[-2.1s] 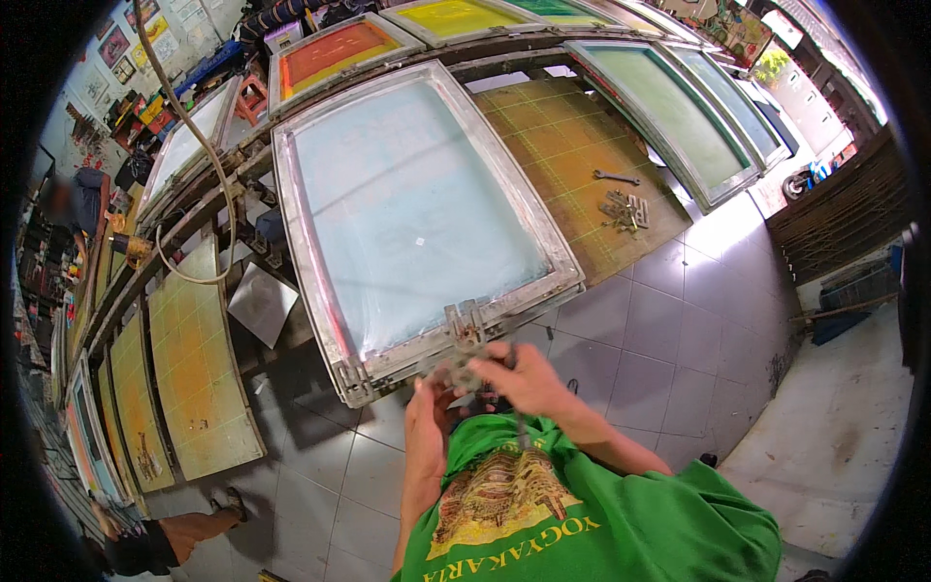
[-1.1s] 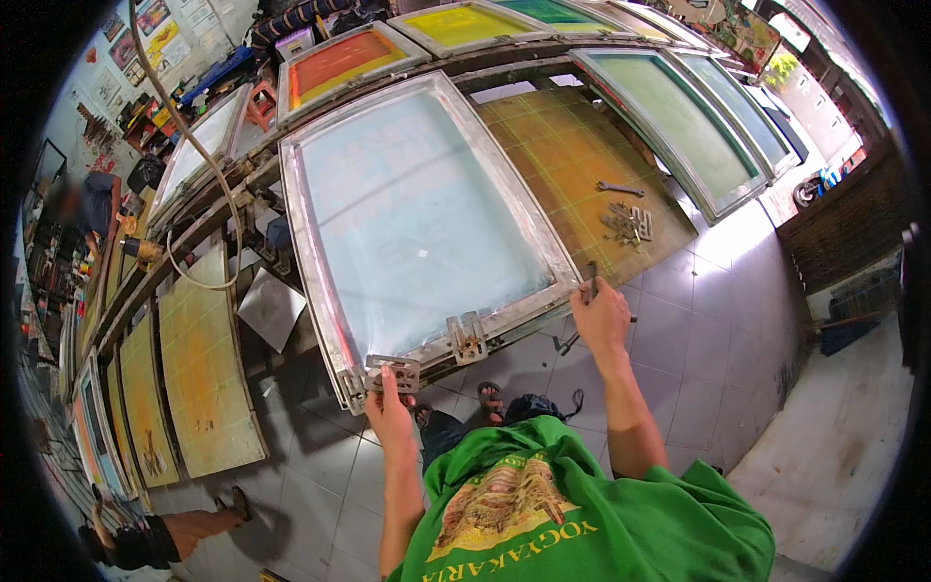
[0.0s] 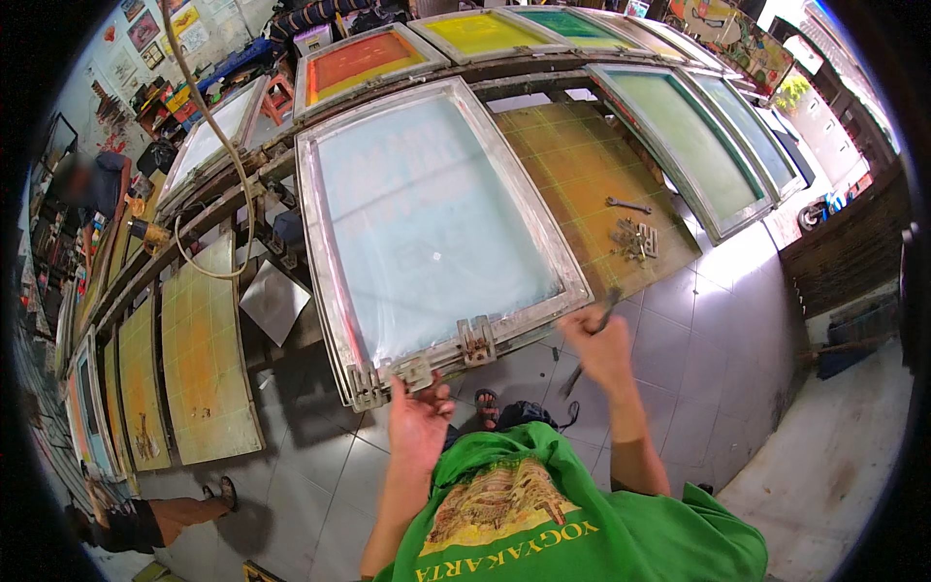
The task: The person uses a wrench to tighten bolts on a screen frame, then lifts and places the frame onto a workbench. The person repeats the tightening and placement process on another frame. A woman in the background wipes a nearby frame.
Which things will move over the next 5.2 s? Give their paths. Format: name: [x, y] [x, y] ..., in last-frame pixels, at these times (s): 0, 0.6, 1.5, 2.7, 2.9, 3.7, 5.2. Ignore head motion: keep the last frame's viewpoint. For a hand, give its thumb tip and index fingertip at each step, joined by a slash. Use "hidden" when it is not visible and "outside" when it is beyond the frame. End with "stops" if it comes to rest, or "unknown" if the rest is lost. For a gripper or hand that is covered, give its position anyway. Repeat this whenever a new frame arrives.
T-shaped socket wrench: [594, 335] [571, 321] [579, 341] [462, 424] [497, 368] [541, 328] [482, 407]
slotted metal bracket with holes: [412, 374] [378, 337] [418, 358] [397, 364] [388, 347] [401, 334] [436, 411]
slotted metal bracket: [477, 340] [477, 340] [477, 340] [423, 415] [413, 395] [425, 369] hidden
left hand: [394, 374]/[422, 367] [359, 342]/[386, 346] [397, 358]/[424, 359] [373, 362]/[398, 379] [362, 344]/[388, 362] [382, 331]/[408, 342] [421, 367]/[426, 378]
right hand: [563, 326]/[569, 328] [558, 316]/[573, 311] [548, 330]/[550, 333] [448, 434]/[455, 412] [473, 369]/[490, 355] [524, 329]/[537, 313] [457, 404]/[455, 392]

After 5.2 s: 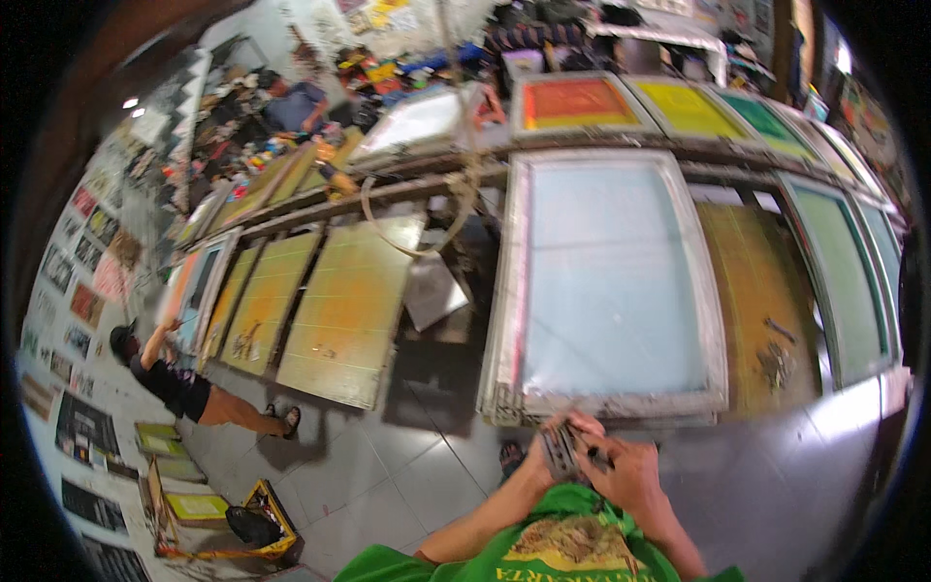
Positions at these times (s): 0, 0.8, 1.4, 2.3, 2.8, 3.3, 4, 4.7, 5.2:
T-shaped socket wrench: [602, 463] [626, 411] [723, 409] [556, 424] [564, 413] [541, 431] [547, 444] [535, 441] [539, 452]
slotted metal bracket with holes: [557, 451] [541, 385] [542, 382] [513, 432] [346, 375] [343, 337] [338, 338] [330, 336] [330, 336]
slotted metal bracket: hidden [545, 421] [543, 418] hidden hidden hidden [323, 356] stops
left hand: [563, 408]/[564, 419] [533, 372]/[536, 394] [533, 372]/[540, 391] [509, 393]/[517, 398] [338, 367]/[347, 381] [337, 330]/[334, 340] [353, 320]/[345, 316] [505, 419]/[509, 429] [491, 413]/[496, 421]
right hand: [583, 452]/[587, 441] [619, 415]/[630, 412] [717, 404]/[728, 407] [538, 422]/[539, 408] [545, 412]/[555, 401] [525, 430]/[538, 429] [536, 435]/[547, 422] [521, 423]/[522, 442] [523, 432]/[527, 442]

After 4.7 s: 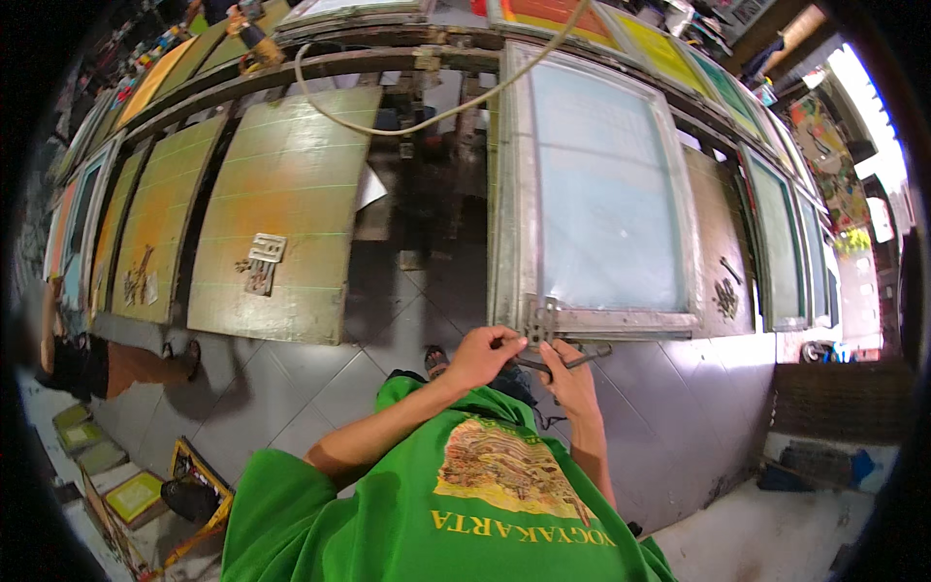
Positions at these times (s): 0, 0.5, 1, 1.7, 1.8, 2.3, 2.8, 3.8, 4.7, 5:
T-shaped socket wrench: [560, 362] [565, 374] [555, 349] [533, 324] [526, 326] [593, 351] [548, 388] [517, 370] [522, 332] [567, 315]
slotted metal bracket: [541, 319] [541, 319] [325, 286] [277, 299] stops
left hand: [526, 340]/[521, 350] [507, 334]/[507, 342] [315, 284]/[320, 287] [408, 293]/[387, 278] [497, 290]/[477, 273] [515, 290]/[493, 265] [512, 290]/[491, 264] [507, 288]/[492, 267] [500, 285]/[491, 270] [495, 285]/[487, 268]
right hand: [544, 344]/[546, 365] [546, 354]/[544, 364] [534, 338]/[542, 330] [517, 329]/[530, 323] [516, 328]/[529, 322] [564, 341]/[569, 324] [542, 360]/[563, 335] [511, 356]/[525, 327] [517, 334]/[531, 317] [562, 330]/[572, 318]

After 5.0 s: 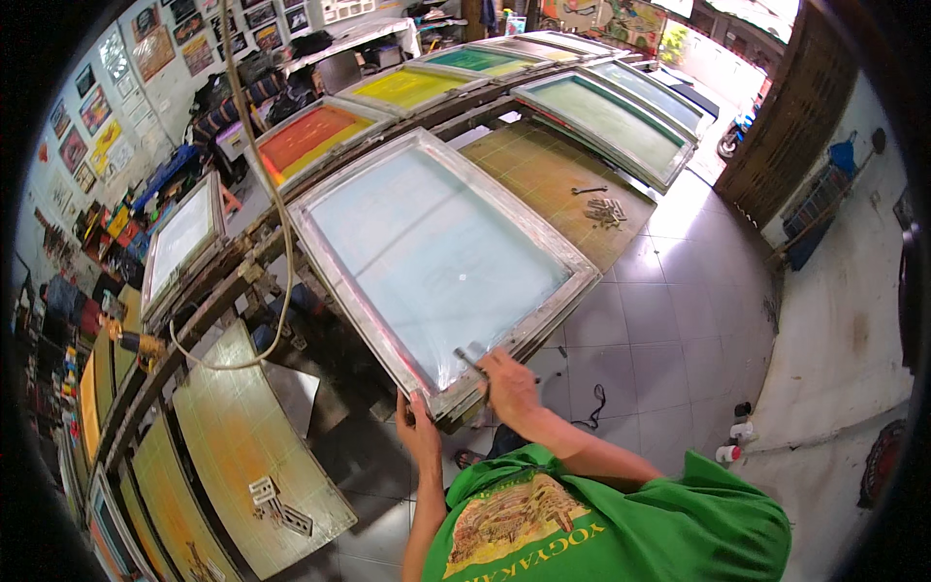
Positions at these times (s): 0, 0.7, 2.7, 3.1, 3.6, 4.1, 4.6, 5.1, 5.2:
T-shaped socket wrench: [477, 370] [587, 279] [601, 267] [608, 263] [607, 266] [591, 316] [465, 444] [453, 427] [454, 427]
left hand: [413, 397]/[403, 388] [412, 395]/[404, 385] [425, 387]/[411, 383] [426, 388]/[409, 385] [422, 394]/[407, 389] [414, 404]/[400, 394] [426, 466]/[438, 457] [281, 534]/[274, 534] [280, 533]/[273, 534]
right hand: [484, 382]/[483, 368] [582, 284]/[586, 273] [600, 272]/[595, 262] [601, 265]/[608, 261] [607, 267]/[610, 264] [557, 325]/[563, 314] [444, 450]/[441, 433] [447, 424]/[442, 412] [447, 424]/[441, 412]

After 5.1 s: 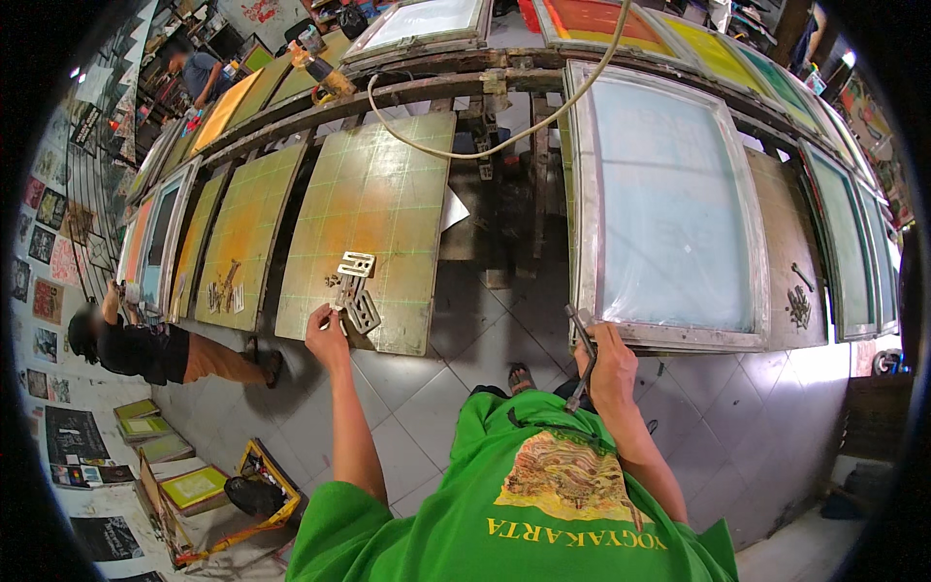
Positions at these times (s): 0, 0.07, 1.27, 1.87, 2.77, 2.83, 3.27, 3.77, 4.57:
T-shaped socket wrench: [586, 354] [586, 354] [760, 347] [760, 333] [633, 359] [612, 362] [572, 379] [645, 387] [793, 386]
left hand: [334, 311]/[328, 307] [333, 309]/[326, 305] [586, 329]/[568, 301] [583, 331]/[564, 310] [586, 336]/[601, 334] [574, 339]/[591, 337] [510, 350]/[514, 335] [320, 301]/[313, 292] [651, 219]/[659, 206]
right hand: [582, 346]/[590, 334] [582, 347]/[590, 333] [756, 349]/[767, 343] [756, 342]/[765, 336] [601, 352]/[611, 341] [584, 355]/[593, 343] [544, 376]/[556, 360] [634, 357]/[636, 367] [798, 365]/[793, 368]

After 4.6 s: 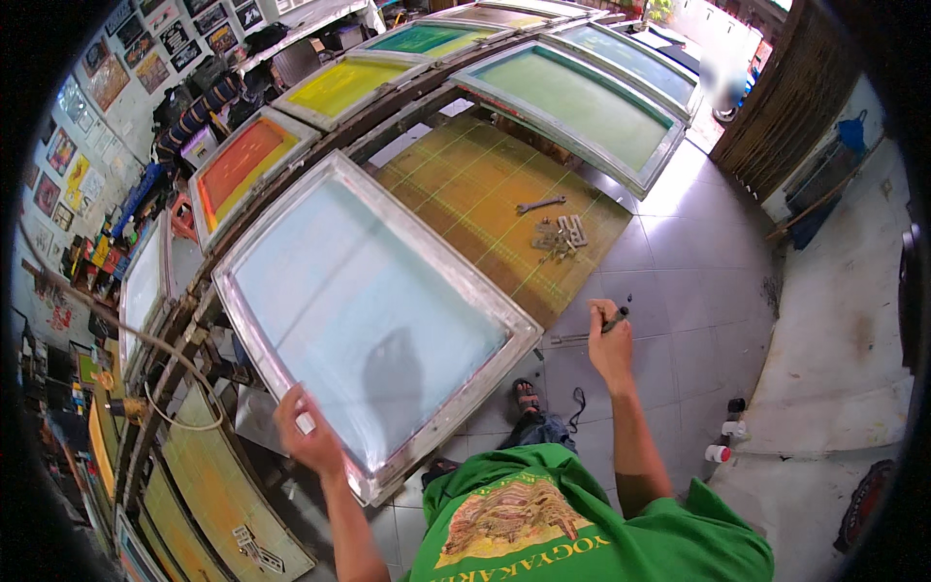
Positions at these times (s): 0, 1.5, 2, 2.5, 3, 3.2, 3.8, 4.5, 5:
T-shaped socket wrench: [608, 324] [638, 310] [633, 307] [642, 308] [621, 252] [569, 253] [511, 295] [549, 350] [602, 303]
bunch of metal brackets and bolts: [561, 236] [566, 243] [561, 250] [557, 239] [537, 257] [531, 275] [335, 525] [249, 560] hidden
left hand: [306, 398]/[298, 386] [578, 255]/[570, 225] [578, 257]/[559, 243] [574, 237]/[554, 236] [512, 230]/[532, 231] [498, 250]/[528, 242] [303, 516]/[319, 524] [242, 549]/[240, 558] [222, 539]/[218, 544]
right hand: [593, 305]/[593, 307] [627, 303]/[628, 313] [618, 303]/[622, 312] [628, 304]/[631, 315] [598, 251]/[606, 255] [553, 257]/[561, 254] [487, 305]/[495, 303] [528, 350]/[548, 352] [585, 302]/[602, 311]

